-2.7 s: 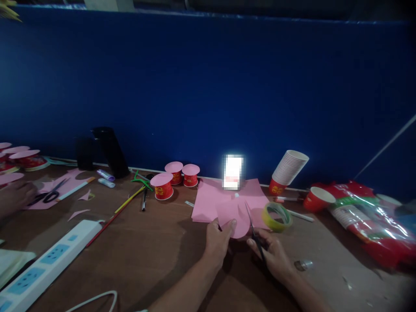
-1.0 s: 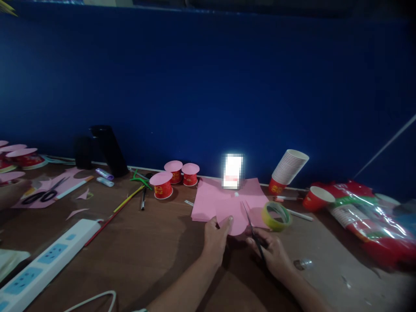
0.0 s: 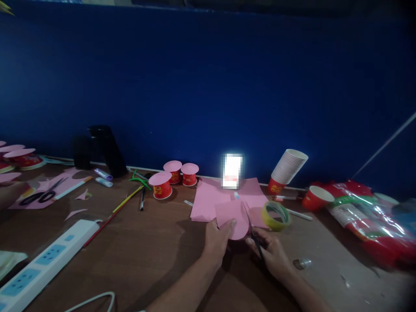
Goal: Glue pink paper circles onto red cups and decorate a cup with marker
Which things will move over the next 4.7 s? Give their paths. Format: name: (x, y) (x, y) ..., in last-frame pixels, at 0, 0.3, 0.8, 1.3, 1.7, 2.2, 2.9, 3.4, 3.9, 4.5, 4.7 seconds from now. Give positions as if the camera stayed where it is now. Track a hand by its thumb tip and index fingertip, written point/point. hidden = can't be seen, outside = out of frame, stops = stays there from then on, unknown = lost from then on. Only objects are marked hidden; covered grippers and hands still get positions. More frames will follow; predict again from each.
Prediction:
left hand: (237, 219)/(235, 217) (235, 218)/(233, 217) (233, 217)/(232, 217) (228, 214)/(229, 217) (235, 217)/(232, 215) (236, 220)/(234, 218) (232, 216)/(231, 216) (237, 220)/(234, 219) (235, 218)/(232, 217) (231, 216)/(230, 216) (231, 216)/(230, 216)

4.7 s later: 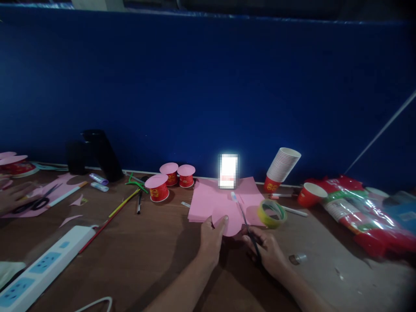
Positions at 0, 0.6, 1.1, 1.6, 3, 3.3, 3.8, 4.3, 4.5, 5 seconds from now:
pink paper circle cutout: (228, 217) (226, 215) (219, 207) (221, 208) (230, 210) (229, 210) (229, 211) stops
left hand: (228, 216)/(227, 216) (229, 216)/(225, 211) (223, 213)/(217, 213) (223, 212)/(216, 217) (231, 217)/(224, 223) (231, 216)/(223, 224) (234, 218)/(228, 224) stops
right hand: (241, 240)/(240, 236) (245, 234)/(243, 229) (245, 234)/(247, 215) (245, 234)/(245, 217) (244, 231)/(244, 221) (244, 236)/(241, 225) stops

